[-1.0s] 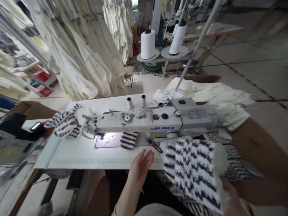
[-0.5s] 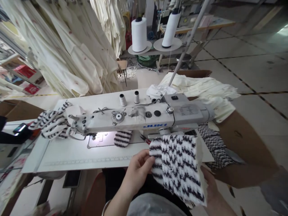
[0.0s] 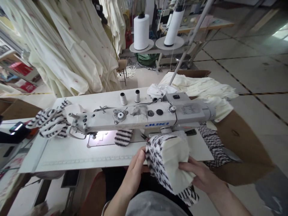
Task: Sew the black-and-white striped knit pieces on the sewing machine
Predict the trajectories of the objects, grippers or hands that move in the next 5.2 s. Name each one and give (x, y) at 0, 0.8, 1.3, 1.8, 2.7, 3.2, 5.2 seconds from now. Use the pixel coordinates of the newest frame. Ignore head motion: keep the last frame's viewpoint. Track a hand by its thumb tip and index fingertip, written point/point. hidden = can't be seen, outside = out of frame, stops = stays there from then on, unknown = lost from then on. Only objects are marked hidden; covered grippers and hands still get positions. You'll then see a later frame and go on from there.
stack of black-and-white striped knit pieces: (160, 162) (143, 155) (144, 164) (118, 146) (117, 138) (115, 140) (119, 138)
cream fabric piece: (176, 162) (148, 166) (172, 158) (186, 142) (180, 141) stops
right hand: (178, 163)/(168, 159) (157, 156)/(163, 158) (186, 151)/(185, 153) (187, 151)/(191, 146) (131, 135)/(131, 131) (128, 141)/(127, 137) unknown

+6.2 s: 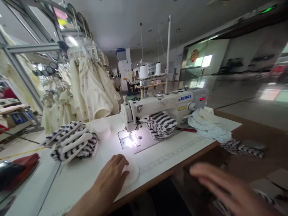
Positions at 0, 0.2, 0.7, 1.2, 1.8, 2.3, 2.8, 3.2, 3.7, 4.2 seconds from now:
thin white rounded lining piece: (130, 171) (131, 167) (137, 145) hidden hidden hidden hidden hidden hidden hidden
single black-and-white striped knit piece: hidden hidden (160, 113) (137, 160) (134, 156) (133, 154) (134, 149) (134, 149) stops
left hand: (127, 171)/(131, 169) (126, 175)/(132, 164) (146, 139)/(157, 146) (135, 148)/(137, 153) (131, 146)/(125, 149) (130, 142)/(128, 146) (129, 141)/(133, 138) (128, 146)/(134, 138) (129, 142)/(133, 137) (126, 150)/(128, 152)
right hand: (201, 179)/(194, 167) (175, 124)/(169, 121) (164, 112)/(160, 113) (148, 157)/(144, 156) (142, 154)/(137, 150) (144, 154)/(137, 147) (146, 150)/(137, 147) (142, 148)/(133, 143) (143, 143)/(133, 140) (144, 144)/(137, 148)

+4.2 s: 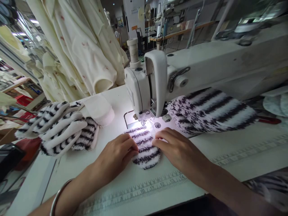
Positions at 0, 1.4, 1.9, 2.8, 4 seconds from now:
single black-and-white striped knit piece: (144, 147) (137, 130) (138, 132) (146, 136) (137, 122)
left hand: (135, 150)/(137, 153) (138, 136)/(144, 132) (132, 136)/(138, 136) (143, 140)/(148, 137) (144, 137)/(148, 134)
right hand: (164, 142)/(153, 148) (161, 134)/(147, 133) (160, 145)/(144, 136) (169, 134)/(150, 133) (167, 139)/(147, 132)

